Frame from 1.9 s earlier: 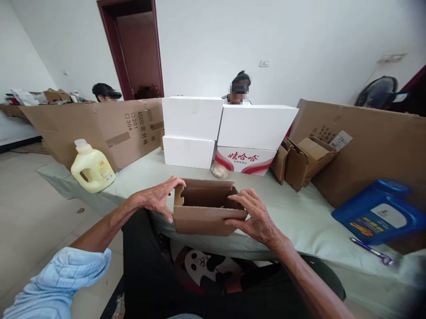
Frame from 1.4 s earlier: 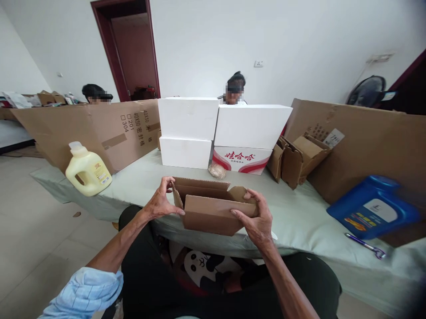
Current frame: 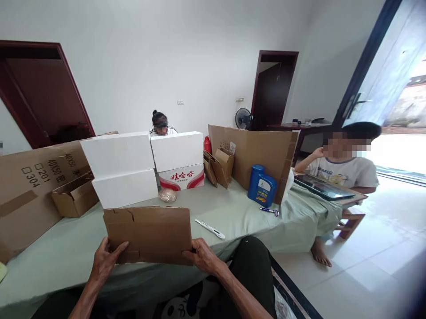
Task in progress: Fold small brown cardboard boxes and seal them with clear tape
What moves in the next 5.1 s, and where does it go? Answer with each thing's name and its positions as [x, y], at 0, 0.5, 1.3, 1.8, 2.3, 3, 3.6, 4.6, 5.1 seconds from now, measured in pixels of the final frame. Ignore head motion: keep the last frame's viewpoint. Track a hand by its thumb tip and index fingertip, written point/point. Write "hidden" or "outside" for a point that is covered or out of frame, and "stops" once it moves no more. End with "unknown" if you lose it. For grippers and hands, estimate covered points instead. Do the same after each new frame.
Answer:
small brown cardboard box: [150, 236] [239, 160] [226, 156] [222, 166] [221, 170] [219, 175] hidden hidden hidden
small brown cardboard box: [75, 197] [75, 197] [75, 197] [75, 197] [75, 197] [75, 197] [75, 197] [76, 186] [80, 187]
left hand: [127, 239]/[120, 236] [142, 249]/[137, 249] [142, 253]/[140, 254] [141, 254]/[139, 255] [141, 254]/[139, 255] [140, 255]/[140, 254] [142, 254]/[141, 251] [77, 203]/[70, 193] [78, 192]/[76, 188]
right hand: [186, 254]/[195, 254] [239, 194]/[246, 206] [231, 173]/[233, 175] [224, 174]/[226, 174] unknown

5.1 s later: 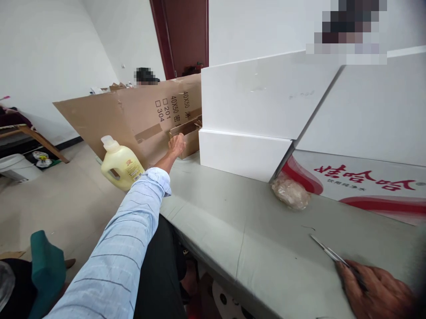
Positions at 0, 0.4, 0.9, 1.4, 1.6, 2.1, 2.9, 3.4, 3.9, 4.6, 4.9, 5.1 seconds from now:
small brown cardboard box: [187, 139] [172, 163] [216, 314] outside outside outside outside outside outside outside outside outside
white utility knife: [335, 257] [335, 257] [335, 257] [335, 257] [335, 257] [335, 257] [335, 257] [335, 257] [335, 257] [355, 267] [410, 274] [347, 306]
left hand: [185, 143]/[184, 138] [161, 163]/[163, 163] [176, 248]/[176, 255] outside outside [202, 313]/[199, 246] outside/[212, 271] outside/[231, 316] outside/[223, 304] [214, 317]/[204, 283] outside/[206, 284] outside/[206, 291]

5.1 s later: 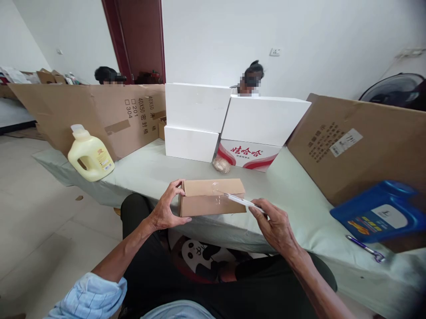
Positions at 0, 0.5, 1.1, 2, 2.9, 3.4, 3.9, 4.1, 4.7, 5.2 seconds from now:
small brown cardboard box: [212, 198] [215, 201] [215, 203] [210, 202] [215, 205] [217, 207] [213, 203] [212, 204] [208, 212] [213, 217]
white utility knife: [242, 202] [234, 207] [239, 209] hidden [245, 211] [239, 210] [269, 200] [257, 210] [272, 220] [272, 220]
left hand: [188, 217]/[185, 196] [190, 221]/[188, 199] [190, 222]/[188, 200] [187, 221]/[183, 199] [190, 224]/[189, 201] [191, 225]/[191, 203] [186, 224]/[189, 195] [184, 225]/[188, 197] [179, 229]/[187, 208] [204, 218]/[207, 211]

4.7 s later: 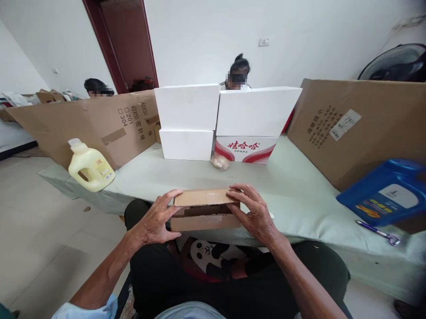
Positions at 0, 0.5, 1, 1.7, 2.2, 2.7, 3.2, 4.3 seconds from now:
small brown cardboard box: [206, 210] [210, 215] [210, 214] [208, 201] [201, 192] [200, 194] [198, 193] [195, 197]
left hand: [179, 230]/[185, 209] [201, 216]/[204, 210] [201, 210]/[206, 207] [202, 199]/[201, 198] [196, 191]/[198, 191] [201, 183]/[197, 190] [201, 181]/[195, 189] [192, 176]/[195, 173]
right hand: [231, 201]/[226, 193] [228, 208]/[219, 204] [226, 206]/[219, 204] [218, 180]/[217, 184] [222, 177]/[219, 173] [218, 184]/[214, 183] [217, 182]/[214, 185] [215, 190]/[215, 197]

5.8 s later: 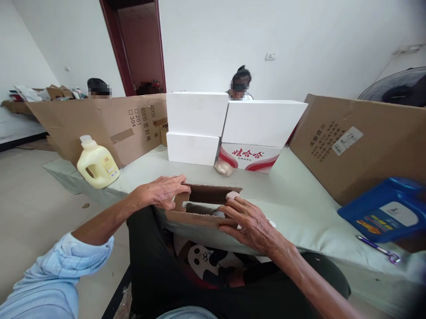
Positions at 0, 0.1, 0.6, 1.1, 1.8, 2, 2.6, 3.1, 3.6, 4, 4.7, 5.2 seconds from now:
small brown cardboard box: [203, 206] [206, 206] [217, 213] [211, 211] [211, 239] [211, 232] [227, 218] [229, 217] [226, 228] [215, 243] [197, 256] [196, 256]
left hand: [170, 200]/[185, 198] [168, 202]/[184, 196] [178, 201]/[171, 188] [184, 189]/[175, 181] [184, 222]/[182, 213] [184, 219]/[182, 209] [192, 230]/[189, 226] [197, 231]/[194, 229] [196, 214]/[197, 208] [182, 220]/[184, 214] [168, 213]/[172, 209] [168, 213]/[169, 214]
right hand: [219, 224]/[218, 213] [223, 222]/[224, 207] [240, 211]/[256, 193] [234, 217]/[234, 211] [246, 239]/[238, 236] [243, 246]/[235, 242] [251, 241]/[245, 236] [253, 241]/[246, 236] [257, 253]/[247, 249] [250, 271]/[245, 278] [238, 284]/[243, 297] [236, 286]/[243, 296]

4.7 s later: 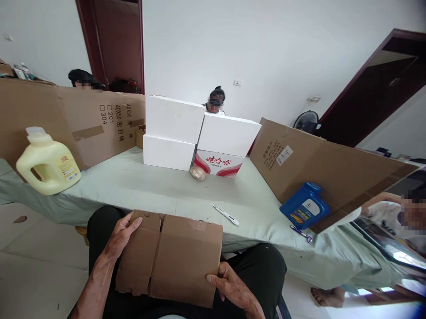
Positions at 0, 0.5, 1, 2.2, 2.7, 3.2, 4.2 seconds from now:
small brown cardboard box: [170, 258] [170, 258] [171, 262] [169, 261] [167, 262] [168, 264] [278, 206]
left hand: [143, 217]/[146, 213] [142, 217]/[142, 219] [139, 213]/[140, 217] [135, 214]/[135, 221] [138, 215]/[129, 228] [139, 214]/[129, 228] [148, 214]/[145, 222]
right hand: [207, 278]/[211, 289] [206, 279]/[211, 288] [207, 284]/[214, 292] [205, 281]/[212, 292] [204, 281]/[210, 290] [205, 283]/[208, 294] [271, 238]/[270, 260]

